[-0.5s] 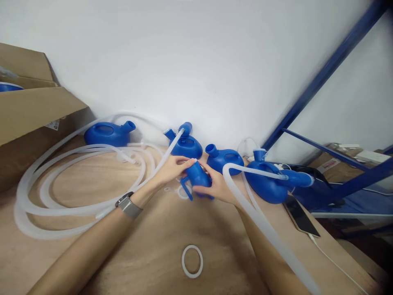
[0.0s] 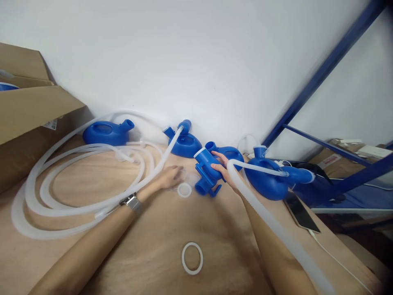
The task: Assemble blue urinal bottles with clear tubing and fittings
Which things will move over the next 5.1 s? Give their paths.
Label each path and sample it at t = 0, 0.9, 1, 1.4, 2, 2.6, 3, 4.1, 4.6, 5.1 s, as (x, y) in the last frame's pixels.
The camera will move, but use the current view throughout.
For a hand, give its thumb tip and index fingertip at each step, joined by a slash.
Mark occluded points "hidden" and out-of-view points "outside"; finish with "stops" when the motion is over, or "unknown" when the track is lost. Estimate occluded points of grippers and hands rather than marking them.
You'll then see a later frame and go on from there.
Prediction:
large blue funnel cup with handle: (209, 164) (207, 170) (206, 170) (222, 184) (226, 225) stops
small blue funnel cup with handle: (204, 186) (204, 186) (204, 186) (204, 186) (210, 183) (205, 177) (204, 175) (199, 191) (216, 171) (215, 170)
large white rim ring: (200, 152) (194, 162) (194, 162) (209, 177) (209, 218) stops
white rim ring: (184, 190) (184, 192) (184, 192) (192, 185) (201, 191) (193, 175) (193, 172) hidden (206, 169) (205, 167)
small translucent lid with tether: hidden hidden hidden hidden hidden hidden hidden hidden (187, 178) (191, 165)
left hand: (182, 180)/(183, 167) (176, 200)/(180, 200) (176, 200)/(180, 200) (193, 179)/(191, 184) (198, 186)/(197, 193) (194, 169)/(201, 167) (190, 162)/(199, 164) (190, 162)/(196, 147) (192, 185)/(189, 176) (194, 168)/(188, 160)
right hand: (210, 163)/(210, 151) (205, 170)/(204, 157) (205, 170)/(204, 157) (222, 181)/(216, 167) (213, 196)/(204, 174) (200, 187)/(197, 167) (194, 181)/(197, 163) (189, 196)/(184, 177) (205, 179)/(208, 162) (205, 175)/(205, 156)

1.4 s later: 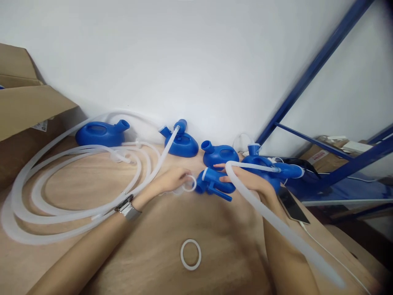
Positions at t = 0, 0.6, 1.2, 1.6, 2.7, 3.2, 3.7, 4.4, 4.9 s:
large blue funnel cup with handle: (218, 181) (223, 221) stops
small blue funnel cup with handle: (202, 185) (207, 181) (202, 175) (201, 173) (197, 188) (213, 169) (213, 168) (217, 187) (193, 156)
large white rim ring: (205, 175) (206, 215) stops
white rim ring: (189, 184) (200, 189) (191, 173) (191, 170) hidden (204, 167) (203, 166) (201, 174) (172, 149)
small translucent lid with tether: hidden hidden hidden hidden hidden (184, 177) (188, 164) (193, 172) (167, 148)
left hand: (190, 178)/(189, 182) (196, 184)/(194, 191) (191, 168)/(198, 166) (187, 161)/(195, 163) (187, 161)/(192, 146) (190, 183)/(186, 175) (191, 166)/(185, 159) (204, 183)/(196, 173) (177, 143)/(177, 141)
right hand: (218, 179)/(212, 165) (210, 194)/(200, 173) (197, 185)/(194, 166) (191, 179)/(194, 162) (187, 194)/(181, 176) (202, 177)/(204, 160) (202, 173)/(201, 155) unknown

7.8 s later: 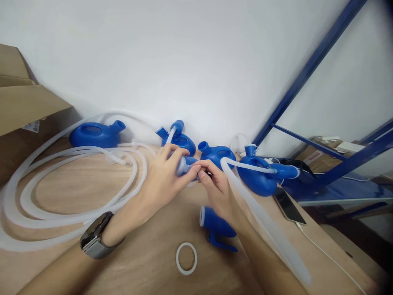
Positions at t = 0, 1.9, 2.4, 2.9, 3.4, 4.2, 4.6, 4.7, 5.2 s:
large blue funnel cup with handle: (217, 223) (217, 223) (219, 224) (212, 202) (215, 197) (219, 217) (218, 216) (218, 216) (222, 194)
small blue funnel cup with handle: (190, 166) (211, 178) stops
large white rim ring: (202, 216) (202, 216) (202, 217) (203, 195) (204, 188) (210, 210) (208, 208) (208, 206) (219, 181)
white rim ring: (183, 166) (204, 175) (198, 176) stops
small translucent lid with tether: (181, 166) (203, 175) (197, 176) stops
large translucent lid with tether: (188, 181) (188, 181) (188, 181) (187, 180) (191, 174) (209, 209) (207, 208) (207, 207) (219, 180)
left hand: (194, 163)/(190, 156) (173, 183)/(176, 180) (186, 187)/(186, 183) (179, 190)/(179, 183) (186, 170)/(185, 174) (207, 187)/(218, 188) (205, 190)/(216, 193) (205, 188)/(215, 190) (210, 206)/(215, 183)
right hand: (199, 170)/(190, 168) (207, 172)/(210, 175) (208, 220)/(200, 198) (207, 208)/(204, 188) (210, 199)/(209, 181) (206, 217)/(217, 199) (205, 219)/(208, 201) (204, 218)/(208, 199) (219, 190)/(224, 174)

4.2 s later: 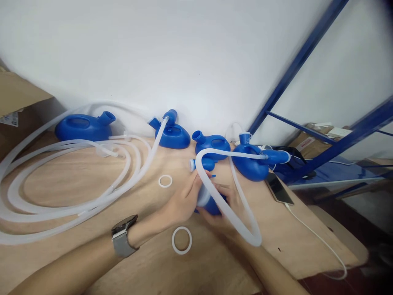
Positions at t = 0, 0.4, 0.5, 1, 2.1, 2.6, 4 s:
large blue funnel cup with handle: (212, 202) (212, 201) (212, 201) (216, 180) (213, 184) (213, 184) (215, 196)
large white rim ring: (203, 195) (201, 193) (202, 192) (212, 168) (210, 171) (210, 172) (202, 195)
small white ring: (165, 181) (165, 181) (165, 181) (165, 181) (165, 181) (165, 181) (195, 134)
large translucent lid with tether: (202, 195) (201, 194) (201, 193) (212, 167) (210, 170) (210, 171) (200, 200)
left hand: (200, 173)/(211, 174) (198, 177)/(209, 180) (199, 175)/(209, 177) (203, 192)/(208, 170) (206, 189)/(216, 188) (206, 192)/(216, 186) (195, 136)/(196, 130)
right hand: (199, 202)/(209, 184) (199, 204)/(201, 187) (199, 203)/(201, 185) (212, 177)/(218, 162) (212, 179)/(217, 176) (214, 177)/(217, 176) (208, 143)/(210, 137)

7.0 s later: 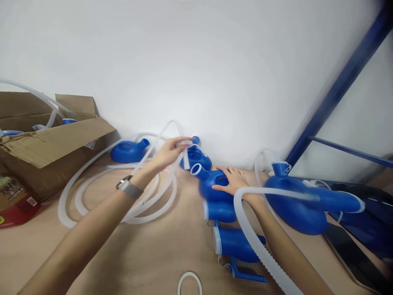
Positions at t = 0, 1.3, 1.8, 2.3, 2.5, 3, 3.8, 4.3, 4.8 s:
clear tube with cap fitting: (178, 131) (178, 146) (184, 145) (183, 142) (187, 143) (187, 145) (186, 144) (186, 143) (189, 141)
left hand: (188, 145)/(193, 140) (201, 180)/(200, 165) (202, 177)/(201, 165) (211, 172)/(208, 165) (210, 165)/(207, 167) (207, 162)/(206, 166) (205, 163)/(204, 165) (208, 169)/(204, 166) (206, 167)/(205, 165)
right hand: (212, 184)/(216, 168) (213, 188)/(216, 171) (213, 188)/(216, 172) (219, 167)/(217, 172) (213, 168)/(220, 173) (210, 172)/(220, 176) stops

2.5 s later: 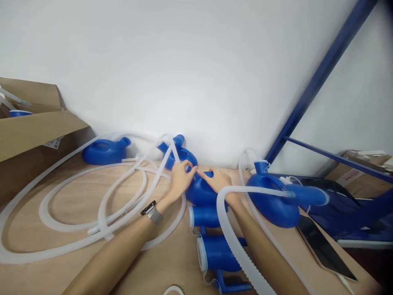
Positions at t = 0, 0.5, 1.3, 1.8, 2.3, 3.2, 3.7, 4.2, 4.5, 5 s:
blue urinal bottle: (203, 189) (202, 188) (202, 188) (202, 190) (202, 190) (224, 174) (218, 179) (208, 185) (207, 184) (202, 184)
small white ring: hidden hidden hidden hidden hidden (223, 140) (209, 151) (188, 162) (187, 164) (183, 164)
clear tube with cap fitting: (171, 143) (172, 145) (170, 143) (169, 143) (173, 141) (207, 97) (191, 116) (172, 127) (168, 134) (144, 133)
left hand: (195, 165)/(193, 168) (193, 163)/(192, 167) (190, 163)/(190, 166) (194, 170)/(190, 167) (192, 167)/(190, 166) (168, 171)/(165, 161) (176, 172)/(167, 176) (175, 170)/(172, 169) (176, 178)/(182, 167) (150, 185)/(164, 178)
right hand: (198, 169)/(206, 174) (196, 172)/(206, 176) (196, 172)/(205, 175) (196, 172)/(207, 176) (196, 173)/(205, 176) (229, 151)/(232, 164) (219, 160)/(223, 167) (206, 170)/(208, 168) (203, 172)/(206, 167) (203, 173)/(205, 165)

